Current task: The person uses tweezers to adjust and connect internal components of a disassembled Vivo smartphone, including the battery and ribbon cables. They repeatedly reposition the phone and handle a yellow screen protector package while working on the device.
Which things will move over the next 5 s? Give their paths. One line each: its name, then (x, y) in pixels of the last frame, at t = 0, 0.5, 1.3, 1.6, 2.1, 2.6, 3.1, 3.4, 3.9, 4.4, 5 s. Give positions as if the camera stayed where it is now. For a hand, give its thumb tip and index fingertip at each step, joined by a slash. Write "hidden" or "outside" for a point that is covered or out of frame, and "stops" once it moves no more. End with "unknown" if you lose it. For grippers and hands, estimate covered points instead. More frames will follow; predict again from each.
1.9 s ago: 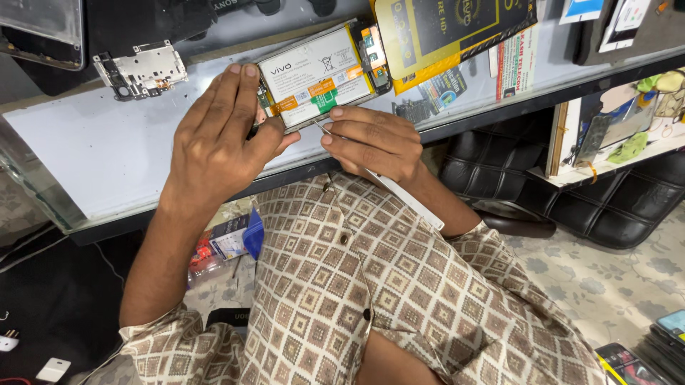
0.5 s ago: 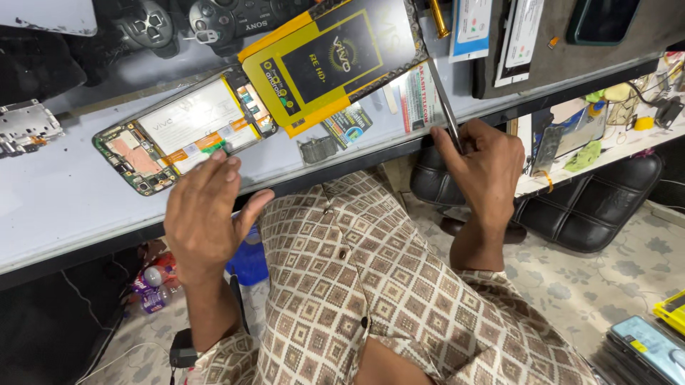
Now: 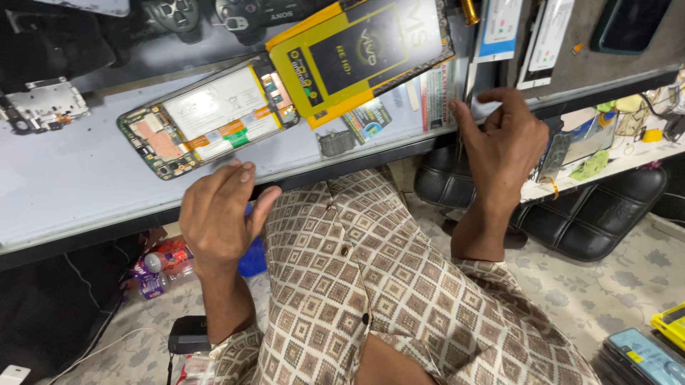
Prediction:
opened Vivo smartphone: (208, 118) (215, 118) (193, 122) (189, 120) (189, 120) (189, 120) (217, 116) (222, 112) stops
yellow and black screen package: (362, 56) (350, 66) (362, 87) (369, 86) stops
long straight metal tweezers: (472, 75) hidden hidden (463, 108) stops
left hand: (282, 189)/(248, 171) (294, 143)/(254, 53) (288, 164)/(255, 57) (261, 172)/(202, 82) (226, 182)/(191, 171) (265, 183)/(253, 181) (253, 147)/(211, 128) (253, 153)/(199, 118) (330, 280)/(331, 231) (335, 274)/(337, 242) (363, 265)/(364, 252)
right hand: (454, 103)/(484, 103) (367, 124)/(313, 19) (344, 174)/(333, 19) (339, 195)/(341, 73) (360, 198)/(393, 148) (287, 205)/(287, 196) (272, 196)/(275, 189) (273, 195)/(275, 187) (297, 264)/(293, 258) (374, 239)/(363, 242) (376, 234)/(374, 250)

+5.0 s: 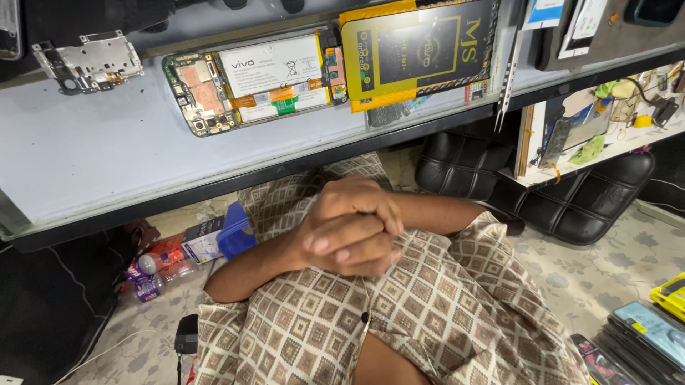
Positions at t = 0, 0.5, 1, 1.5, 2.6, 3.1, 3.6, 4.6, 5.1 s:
silver motherboard shield plate: (89, 63) (89, 63) (89, 63) (89, 63) (89, 63) (89, 63) (89, 63) (114, 57) (105, 61)
dark phone back housing: (9, 30) (9, 30) (9, 30) (9, 30) outside hidden hidden hidden outside
left hand: (391, 242)/(392, 228) (245, 169)/(214, 161) (201, 121)/(156, 110) (196, 124)/(182, 121) outside unknown
right hand: (402, 211)/(402, 226) (407, 159)/(414, 135) (439, 118)/(450, 76) (439, 100)/(431, 85) (450, 103)/(439, 91) (448, 105)/(438, 92) (448, 102)/(440, 90) (399, 146)/(433, 117) (403, 145)/(433, 119)

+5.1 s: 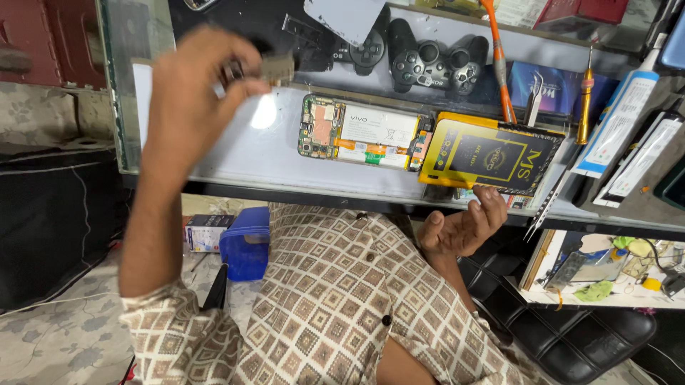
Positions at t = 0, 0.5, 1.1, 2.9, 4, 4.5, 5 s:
left hand: (269, 87)/(245, 65) outside/(192, 4) (295, 33)/(298, 24) (421, 185)/(455, 105) (427, 181)/(449, 107) (426, 182)/(449, 106) (421, 198)/(450, 105)
right hand: (439, 213)/(473, 202) (442, 211)/(471, 203) (451, 200)/(476, 193) (515, 156)/(540, 137) unknown

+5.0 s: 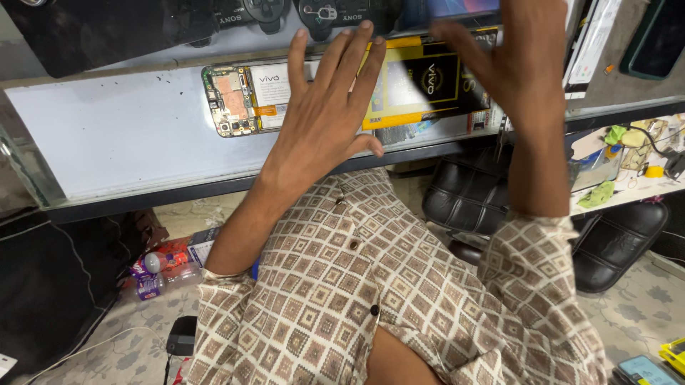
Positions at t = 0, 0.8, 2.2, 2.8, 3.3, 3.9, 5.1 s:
left hand: (380, 157)/(375, 43) (295, 148)/(250, 70) (377, 128)/(377, 39) (375, 135)/(373, 40) (271, 137)/(234, 95) (242, 132)/(246, 127) (244, 91)/(248, 90)

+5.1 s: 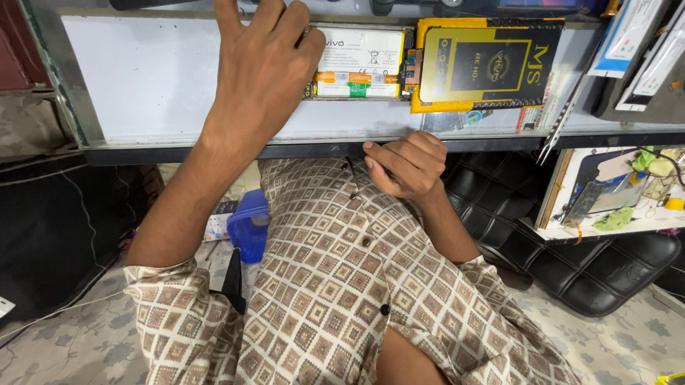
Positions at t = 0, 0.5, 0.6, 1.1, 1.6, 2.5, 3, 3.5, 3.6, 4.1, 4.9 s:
opened Vivo smartphone: (332, 62) (341, 64) (345, 61) (338, 59) (329, 63) (337, 66) (348, 66) (350, 63) (352, 63) (362, 55) (374, 55)
left hand: (294, 51)/(298, 50) (289, 66)/(299, 54) (297, 77)/(310, 67) (410, 105)/(418, 32) (416, 103)/(436, 19) (305, 120)/(288, 75) (304, 107)/(310, 85) (311, 105)/(315, 83) (312, 105)/(316, 83) (312, 99)/(313, 80) (402, 171)/(413, 161)
right hand: (370, 150)/(369, 145) (371, 152)/(370, 146) (374, 154)/(373, 148) (442, 130)/(490, 60) (453, 127)/(498, 26) (401, 149)/(410, 135) (341, 161)/(349, 138) (336, 148)/(354, 107) (336, 147)/(354, 106) (354, 155)/(364, 129) (426, 167)/(430, 162)

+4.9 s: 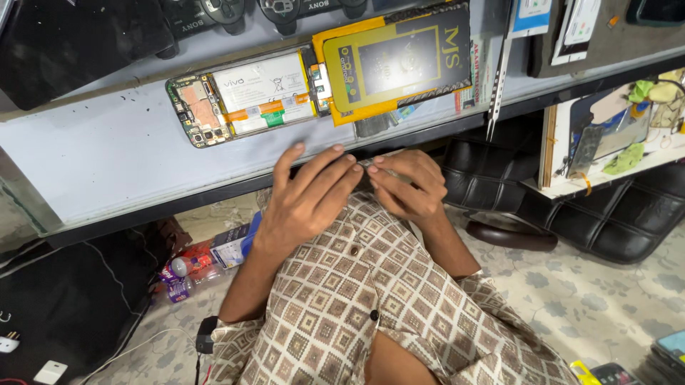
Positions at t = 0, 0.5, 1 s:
long straight metal tweezers: (498, 91) (498, 91) (479, 43)
left hand: (348, 182)/(355, 171) (338, 162)/(343, 155) (353, 163)/(359, 156)
right hand: (373, 172)/(372, 168) (491, 124)/(532, 99) (472, 86)/(485, 62)

